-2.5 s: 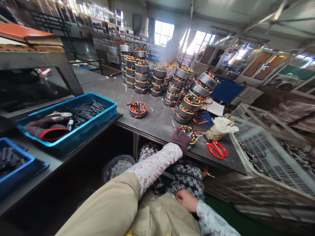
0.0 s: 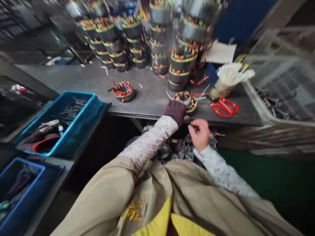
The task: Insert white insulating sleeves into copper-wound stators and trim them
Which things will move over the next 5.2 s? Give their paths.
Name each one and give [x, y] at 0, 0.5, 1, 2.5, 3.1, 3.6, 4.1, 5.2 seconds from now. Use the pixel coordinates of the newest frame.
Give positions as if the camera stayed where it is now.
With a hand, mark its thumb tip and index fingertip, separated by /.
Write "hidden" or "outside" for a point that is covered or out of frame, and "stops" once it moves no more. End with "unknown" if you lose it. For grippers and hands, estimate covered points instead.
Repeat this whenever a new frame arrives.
thin white sleeve: hidden hidden hidden hidden [230, 86] [204, 112] [190, 112] [195, 113]
left hand: [186, 118]/[184, 108] [183, 110]/[186, 107] [182, 107]/[181, 106] [190, 113]/[187, 112] [190, 114]/[187, 112] [189, 117]/[186, 111] unknown
right hand: [188, 127]/[188, 127] [182, 114]/[185, 110] [184, 115]/[186, 113] [229, 86]/[234, 87] [234, 80]/[236, 84] [206, 127]/[206, 129] [195, 110]/[193, 114] [226, 98]/[225, 115]

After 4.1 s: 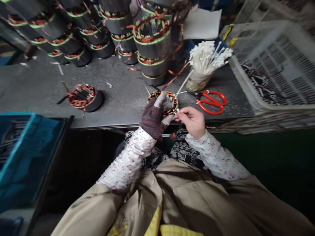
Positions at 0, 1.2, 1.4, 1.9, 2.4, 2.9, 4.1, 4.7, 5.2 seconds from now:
thin white sleeve: [176, 115] [183, 114] [177, 115] [178, 115] hidden hidden [184, 78] stops
thin white sleeve: hidden hidden hidden hidden hidden hidden [184, 119] [185, 121] [179, 112]
right hand: [181, 113]/[180, 117] [223, 105]/[222, 128] [178, 114]/[185, 121] [194, 114]/[197, 126] unknown

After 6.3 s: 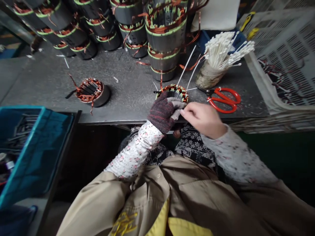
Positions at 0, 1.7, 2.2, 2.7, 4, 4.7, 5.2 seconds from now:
copper-wound stator with green insulation: [173, 98] [171, 100] [172, 100] [174, 99] [168, 99] [113, 70] [114, 76]
copper-wound stator with green insulation: [166, 28] [166, 28] [166, 28] [166, 28] [166, 28] [166, 28] [171, 18]
red-handled scissors: [221, 99] [221, 99] [221, 99] [220, 102] [202, 113] [203, 101] [202, 100]
thin white sleeve: [192, 73] [193, 82] [192, 76] [194, 77] hidden hidden hidden
thin white sleeve: [181, 111] [196, 102] [197, 96] [199, 94] hidden hidden hidden
copper wire scrap with white tip: hidden [209, 113] [217, 120] hidden hidden hidden hidden
left hand: [182, 108]/[185, 106] [179, 111]/[179, 111] [182, 111]/[180, 101] [184, 116]/[177, 107] [175, 116]/[170, 105] [136, 71]/[128, 48] [183, 28]/[171, 21]

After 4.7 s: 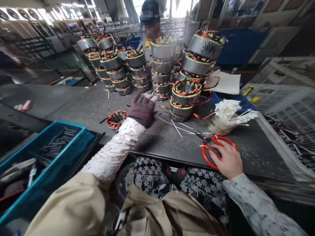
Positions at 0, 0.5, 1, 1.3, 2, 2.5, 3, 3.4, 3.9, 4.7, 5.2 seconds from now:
copper-wound stator with green insulation: [187, 92] [190, 87] [176, 137] [181, 136] stops
red-handled scissors: [214, 147] [216, 145] [214, 146] [207, 149] [212, 144] [220, 145] stops
thin white sleeve: hidden hidden hidden hidden hidden [241, 121] [202, 148] [199, 163] [197, 159] [189, 149] [190, 150]
left hand: [159, 113]/[158, 98] [199, 94]/[190, 88] [183, 151]/[180, 141] [185, 148]/[184, 142] [189, 152]/[187, 142] [188, 149]/[186, 146] [189, 152]/[188, 143] [188, 151]/[188, 134] [188, 152]/[188, 133] [189, 148]/[191, 145] [189, 150]/[192, 145]
right hand: [211, 149]/[211, 146] [209, 148]/[208, 146] [211, 149]/[209, 147] [207, 148]/[206, 140] [194, 152]/[199, 141] [243, 116]/[243, 121] [215, 171]/[208, 167] [210, 185]/[205, 186] [208, 171]/[202, 172] [192, 148]/[192, 152] [189, 148]/[191, 153]

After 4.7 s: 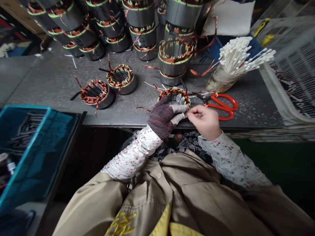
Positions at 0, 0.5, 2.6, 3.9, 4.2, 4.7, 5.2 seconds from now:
thin white sleeve: [186, 115] [187, 116] [196, 114] [210, 87] [214, 88] stops
thin white sleeve: hidden hidden hidden [210, 107] [195, 125] [188, 115] [185, 116]
left hand: [185, 113]/[188, 110] [186, 115]/[189, 110] [167, 115]/[173, 113] [185, 119]/[184, 110] [184, 119]/[187, 98] [184, 114]/[186, 110] [184, 115]/[188, 110]
right hand: [188, 113]/[188, 117] [186, 114]/[188, 119] [189, 114]/[187, 110] [212, 132]/[208, 131] [207, 141]/[203, 146] [189, 116]/[185, 120] [188, 114]/[188, 122]

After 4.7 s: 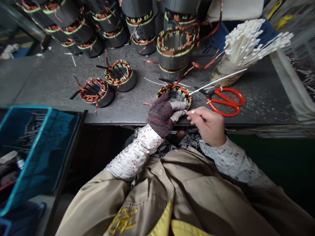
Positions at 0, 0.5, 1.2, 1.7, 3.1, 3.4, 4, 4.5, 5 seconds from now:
thin white sleeve: [218, 81] [216, 80] [217, 81] [233, 74] [195, 62] [193, 62] stops
thin white sleeve: [188, 112] [185, 112] [195, 114] [187, 102] [195, 75] [195, 75] [196, 73] [197, 72] [208, 73]
thin white sleeve: hidden hidden hidden hidden [259, 68] [201, 114] [197, 126] [194, 122] [191, 113]
left hand: [183, 111]/[186, 106] [184, 111]/[188, 107] [185, 111]/[188, 107] [190, 115]/[189, 111] [187, 118]/[182, 113] [188, 118]/[182, 112] [187, 117]/[180, 113] [187, 117]/[181, 113] [186, 111]/[188, 105]
right hand: [189, 113]/[185, 117] [188, 111]/[188, 119] [197, 113]/[197, 127] [198, 78]/[197, 94] [262, 69]/[263, 69] [205, 140]/[202, 141] [213, 129]/[205, 139] [205, 118]/[196, 128] [197, 115]/[190, 117]

